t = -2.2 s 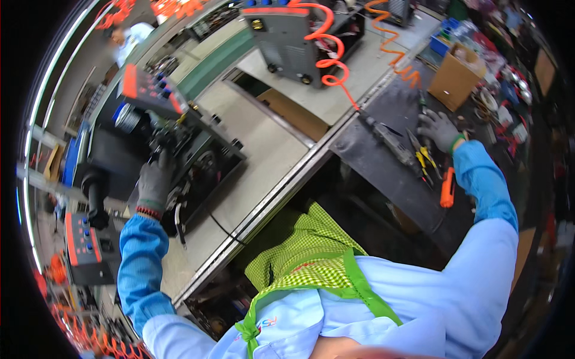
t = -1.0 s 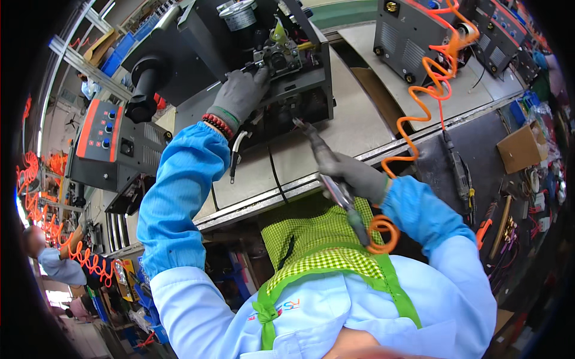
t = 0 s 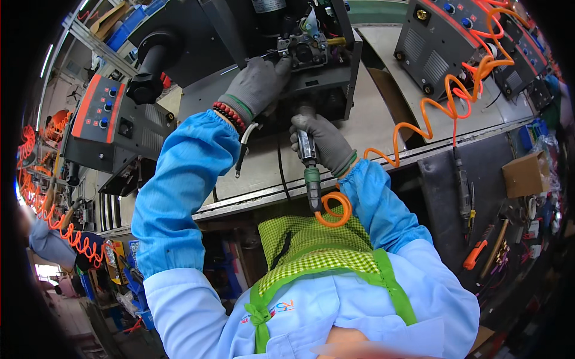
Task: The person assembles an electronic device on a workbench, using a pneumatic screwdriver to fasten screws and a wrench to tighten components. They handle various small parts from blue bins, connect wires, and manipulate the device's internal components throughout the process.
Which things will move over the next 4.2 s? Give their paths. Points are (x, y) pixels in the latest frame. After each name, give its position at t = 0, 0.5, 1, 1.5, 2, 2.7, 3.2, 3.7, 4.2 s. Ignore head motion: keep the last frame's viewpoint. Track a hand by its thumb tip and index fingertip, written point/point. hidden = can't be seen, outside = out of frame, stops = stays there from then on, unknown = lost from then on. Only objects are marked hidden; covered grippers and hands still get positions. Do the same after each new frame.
pneumatic ratchet with orange coiled hose: (307, 153) (307, 152) (314, 145) (319, 144) (320, 128) (307, 144) (306, 148) (309, 150) (313, 150)
small combination wrench: hidden hidden hidden hidden (149, 261) (124, 231) (282, 98) (289, 97) (288, 95)
left hand: (282, 83)/(288, 60) (285, 80)/(287, 62) (285, 83)/(291, 60) (250, 228)/(241, 211) (159, 265)/(154, 264) (136, 238)/(135, 236) (278, 90)/(282, 97) (290, 76)/(289, 87) (289, 76)/(292, 91)
right hand: (297, 119)/(298, 124) (298, 117)/(298, 122) (302, 116)/(302, 121) (301, 113)/(292, 120) (304, 101)/(297, 112) (295, 115)/(290, 125) (291, 117)/(287, 125) (295, 120)/(296, 122) (298, 122)/(300, 121)

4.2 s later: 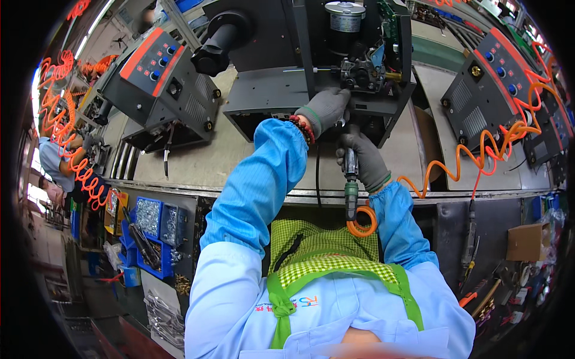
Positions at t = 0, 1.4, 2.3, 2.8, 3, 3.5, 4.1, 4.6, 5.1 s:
pneumatic ratchet with orange coiled hose: (350, 166) (352, 166) (366, 169) (370, 166) stops
small combination wrench: (343, 109) (345, 110) (369, 112) stops
left hand: (349, 92)/(348, 107) (351, 93)/(350, 108) (373, 91)/(375, 107) (372, 92)/(375, 109) stops
right hand: (345, 136)/(346, 136) (348, 135)/(345, 137) (366, 138)/(360, 146) (368, 136)/(363, 141) stops

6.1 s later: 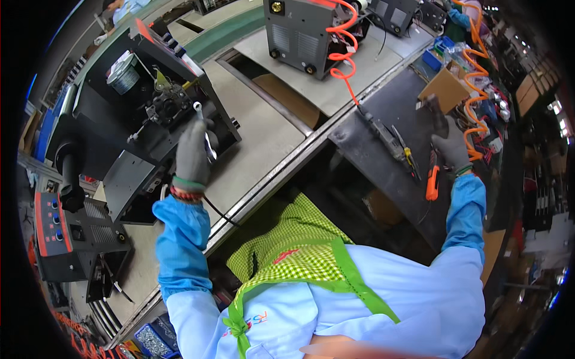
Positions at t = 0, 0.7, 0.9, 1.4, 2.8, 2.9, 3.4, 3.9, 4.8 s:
pneumatic ratchet with orange coiled hose: (443, 130) hidden hidden hidden hidden hidden (407, 128) stops
small combination wrench: (205, 131) (164, 285) (153, 345) (163, 347) hidden hidden hidden hidden hidden
large open-end wrench: hidden hidden hidden hidden (134, 319) (138, 284) (136, 194) (167, 163) (131, 107)
medium open-end wrench: hidden hidden hidden hidden (115, 295) (132, 258) (250, 151) (226, 103) (203, 98)
left hand: (199, 125)/(212, 126) (163, 283)/(155, 279) (153, 341)/(156, 344) outside (129, 314)/(122, 293) (137, 275)/(135, 250) (133, 194)/(138, 182) (155, 157)/(164, 150) (123, 84)/(144, 83)
right hand: (434, 138)/(438, 125) (409, 124)/(402, 122) (385, 104)/(379, 101) (296, 143)/(287, 141) (187, 266)/(150, 253) (176, 268)/(146, 250) (278, 158)/(273, 156) (252, 121)/(238, 104) (230, 125)/(217, 103)

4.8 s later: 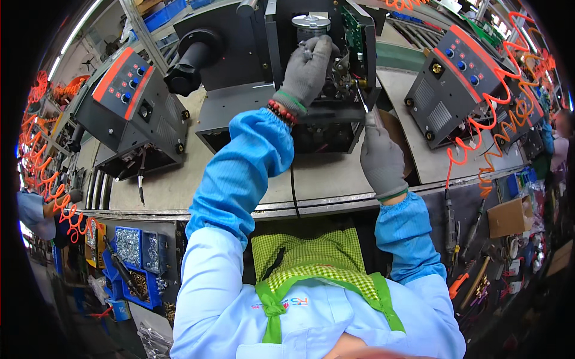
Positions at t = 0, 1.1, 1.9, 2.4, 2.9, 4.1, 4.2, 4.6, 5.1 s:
large open-end wrench: (316, 61) (347, 116) (314, 80) (331, 72) (346, 104) (389, 177) (397, 186) (473, 227) hidden
medium open-end wrench: (365, 104) (367, 105) (367, 107) (369, 105) (368, 97) (437, 163) (415, 178) (479, 228) hidden
left hand: (326, 40)/(338, 55) (356, 134)/(358, 127) (325, 54)/(335, 64) (347, 51)/(349, 63) (366, 103)/(358, 102) (381, 150)/(387, 165) (387, 156)/(394, 174) (365, 135)/(364, 114) (327, 66)/(332, 49)
right hand: (370, 139)/(372, 116) (373, 142)/(373, 116) (377, 136)/(376, 114) (375, 139)/(374, 114) (374, 131)/(374, 113) (397, 186)/(405, 175) (382, 199)/(392, 184) (455, 233)/(459, 234) (450, 196)/(460, 180)

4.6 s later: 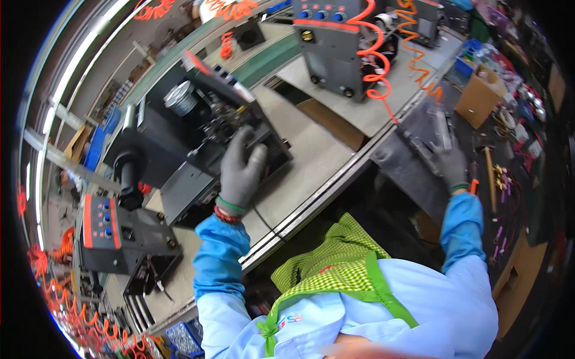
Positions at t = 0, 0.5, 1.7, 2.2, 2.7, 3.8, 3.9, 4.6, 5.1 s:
large open-end wrench: (442, 136) hidden (463, 159) (463, 159) hidden hidden hidden hidden hidden
medium open-end wrench: (447, 133) hidden (468, 161) (468, 161) hidden hidden hidden hidden hidden
orange and black electric screwdriver: (474, 181) (474, 181) (474, 181) (474, 194) (482, 184) (267, 204) (265, 203) (287, 197) (289, 187)
left hand: (263, 150)/(255, 132) (204, 122)/(200, 106) (189, 125)/(189, 108) (208, 153)/(219, 144) (202, 142)/(207, 136) (228, 144)/(244, 141) (228, 143)/(245, 139) (251, 132)/(265, 121) (254, 128)/(265, 120)
right hand: (432, 154)/(437, 151) (388, 131)/(388, 110) (236, 146)/(216, 127) (471, 173)/(481, 176) (493, 166)/(477, 157) (287, 178)/(271, 190) (282, 176)/(267, 192) (296, 181)/(283, 176) (295, 185)/(283, 168)

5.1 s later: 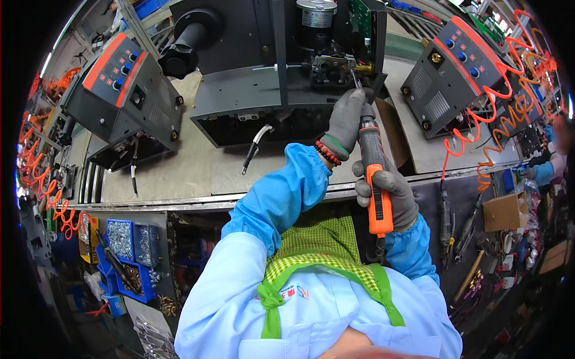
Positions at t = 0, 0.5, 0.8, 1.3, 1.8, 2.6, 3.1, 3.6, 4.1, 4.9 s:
orange and black electric screwdriver: (375, 174) (390, 169) (377, 169) (457, 247) hidden hidden hidden hidden hidden (456, 278)
bent flat metal strip: hidden hidden hidden hidden hidden hidden hidden outside (272, 201) (340, 184)
left hand: (359, 93)/(370, 94) (368, 89)/(376, 96) (361, 86)/(374, 93) (344, 180)/(347, 172) (288, 199)/(284, 186) (163, 273)/(158, 272) (150, 357)/(151, 356) (144, 354)/(149, 358) (268, 218)/(266, 208) (340, 150)/(341, 141)
right hand: (380, 176)/(364, 149) (408, 166)/(374, 149) (387, 164)/(363, 144) (464, 234)/(475, 221) (476, 225)/(487, 212) (284, 202)/(272, 189) (304, 201)/(294, 189) (303, 205)/(294, 192) (278, 211)/(272, 197) (344, 175)/(341, 179)

